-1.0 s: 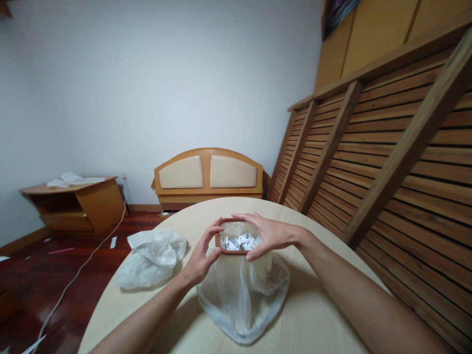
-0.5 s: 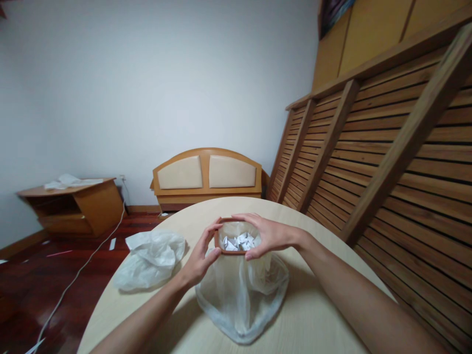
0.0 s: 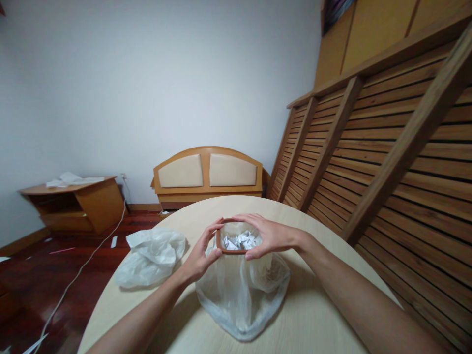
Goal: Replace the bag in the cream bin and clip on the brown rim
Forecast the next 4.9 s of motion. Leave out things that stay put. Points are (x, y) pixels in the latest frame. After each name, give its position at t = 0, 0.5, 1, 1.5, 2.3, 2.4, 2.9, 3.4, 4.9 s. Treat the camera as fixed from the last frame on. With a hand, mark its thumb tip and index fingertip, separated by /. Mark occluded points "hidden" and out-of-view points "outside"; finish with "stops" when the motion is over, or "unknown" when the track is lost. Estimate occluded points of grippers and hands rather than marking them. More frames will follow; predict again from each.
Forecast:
small cream bin: (241, 263) (244, 263) (245, 258) (222, 230) (224, 221) (222, 222) (242, 226) (236, 221) (246, 242)
brown plastic rim: (240, 236) (242, 236) (242, 231) (204, 200) (212, 197) (210, 197) (236, 202) (229, 194) (244, 216)
white plastic bag with paper scraps: (243, 285) (245, 286) (247, 278) (230, 236) (231, 231) (228, 230) (247, 243) (241, 239) (245, 258)
left hand: (221, 251)/(224, 227) (225, 256)/(233, 237) (230, 246)/(234, 244) (195, 213)/(193, 210) (207, 203)/(205, 202) (206, 203)/(204, 201) (231, 207)/(230, 206) (224, 200)/(224, 198) (242, 237)/(246, 234)
right hand: (246, 264)/(228, 219) (247, 263)/(235, 216) (276, 254)/(275, 251) (282, 245)/(278, 243) (278, 259)/(279, 269) (279, 256)/(281, 264) (225, 271)/(217, 256) (231, 313)/(240, 319) (254, 239)/(245, 230)

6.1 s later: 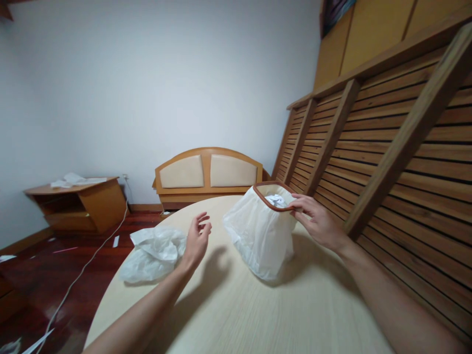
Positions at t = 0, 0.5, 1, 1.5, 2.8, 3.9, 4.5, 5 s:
small cream bin: (271, 219) (253, 228) (208, 201) (188, 213) stops
brown plastic rim: (276, 196) (249, 204) (199, 184) (183, 199) stops
white plastic bag with paper scraps: (262, 234) (257, 246) (213, 209) (193, 217) (186, 219) stops
left hand: (210, 221)/(207, 213) (243, 221)/(244, 217) (200, 191)/(197, 191) (186, 206)/(184, 205) unknown
right hand: (291, 210)/(286, 208) (258, 218)/(251, 212) (267, 240)/(264, 222) (266, 249)/(265, 234) (254, 260)/(253, 242) unknown

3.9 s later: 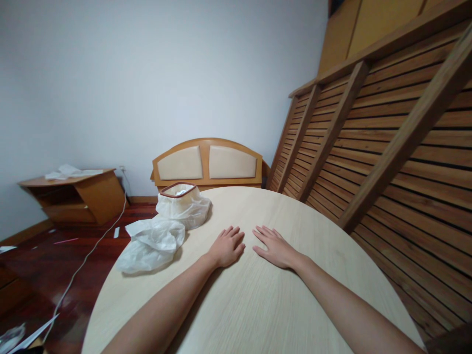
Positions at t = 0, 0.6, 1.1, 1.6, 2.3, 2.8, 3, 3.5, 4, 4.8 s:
small cream bin: (181, 203) (181, 203) (183, 203) (195, 202) (233, 211) (256, 231) (256, 234) (249, 238) (249, 236) (253, 236)
brown plastic rim: (177, 190) (177, 190) (180, 190) (190, 189) (229, 194) (257, 211) (256, 213) (248, 215) (248, 214) (254, 211)
white plastic bag with paper scraps: (184, 208) (184, 208) (188, 208) (198, 207) (238, 218) (263, 245) (264, 253) (257, 257) (256, 257) (261, 257)

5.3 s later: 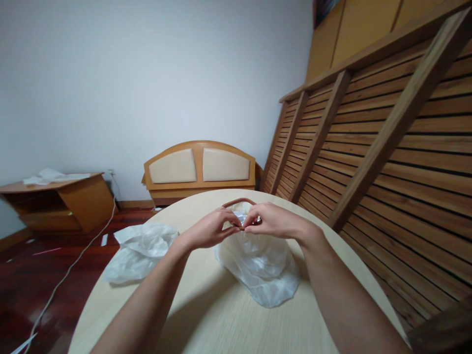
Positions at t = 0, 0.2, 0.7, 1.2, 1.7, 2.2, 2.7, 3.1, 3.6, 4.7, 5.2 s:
small cream bin: (244, 239) (245, 238) (250, 238) (250, 238) (255, 236) stops
brown plastic rim: (242, 213) (242, 213) (246, 214) (245, 213) (249, 213) (248, 214) (248, 214) (248, 212) (251, 205) (246, 202) (265, 192)
left hand: (243, 230)/(242, 232) (244, 231)/(244, 231) (245, 230)/(246, 232) (245, 227)/(245, 229) (239, 216)/(239, 214) (227, 206)/(224, 211) (227, 208)/(226, 212) (228, 207)/(226, 210) (237, 206)/(237, 194) (246, 222)/(248, 219) (244, 219)/(248, 206)
right hand: (246, 231)/(242, 233) (248, 232)/(248, 235) (251, 233)/(251, 235) (249, 233)/(250, 237) (258, 201)/(262, 208) (261, 209)/(260, 214) (262, 206)/(259, 211) (262, 204)/(261, 212) (264, 198)/(262, 201) (245, 227)/(245, 203) (259, 207)/(270, 208)

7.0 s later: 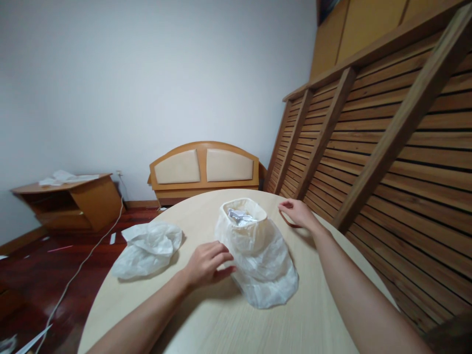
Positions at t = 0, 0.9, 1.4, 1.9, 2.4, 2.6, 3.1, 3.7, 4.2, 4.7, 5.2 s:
white plastic bag with paper scraps: (256, 256) (249, 241) (249, 234) (251, 231) (253, 229) (254, 236) (254, 249) (253, 237) (250, 236) (247, 250) (251, 254)
left hand: (235, 269)/(233, 262) (235, 253)/(238, 257) (236, 251)/(235, 249) (227, 243)/(228, 245) (221, 237)/(222, 240) (224, 238)/(224, 242) (227, 245)/(228, 248) (216, 232)/(216, 235) (209, 225)/(208, 225) (209, 226)/(210, 223) (227, 256)/(234, 243)
right hand: (279, 206)/(279, 207) (250, 251)/(252, 243) (248, 226)/(253, 232) (257, 209)/(258, 216) (260, 202)/(259, 205) (245, 216)/(241, 213) (231, 243)/(232, 247) (241, 219)/(243, 223) (243, 230)/(242, 230) (238, 247)/(238, 249) (236, 236)/(228, 231)

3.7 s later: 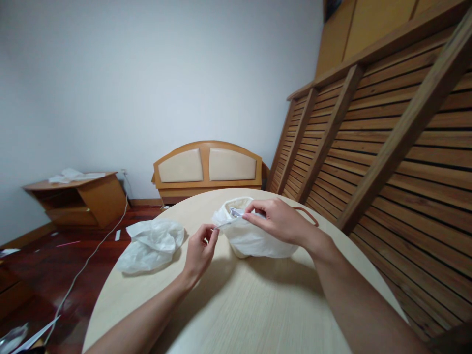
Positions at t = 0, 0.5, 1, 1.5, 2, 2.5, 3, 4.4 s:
small cream bin: (246, 230) (246, 230) (246, 230) hidden hidden hidden hidden (251, 246)
white plastic bag with paper scraps: (254, 234) (251, 233) (248, 247) (251, 250) (252, 250) (252, 251) (252, 252) (261, 248)
left hand: (218, 229)/(218, 232) (211, 222)/(210, 222) (211, 223)/(212, 220) (228, 252)/(235, 240) (228, 247)/(235, 244) (230, 246)/(236, 244) (232, 248)/(238, 247) (238, 262)/(244, 262)
right hand: (243, 216)/(244, 220) (244, 227)/(244, 227) (239, 243)/(239, 246) (237, 232)/(230, 227) (238, 229)/(233, 231) (245, 238)/(249, 239) (233, 230)/(234, 230) (259, 195)/(251, 193)

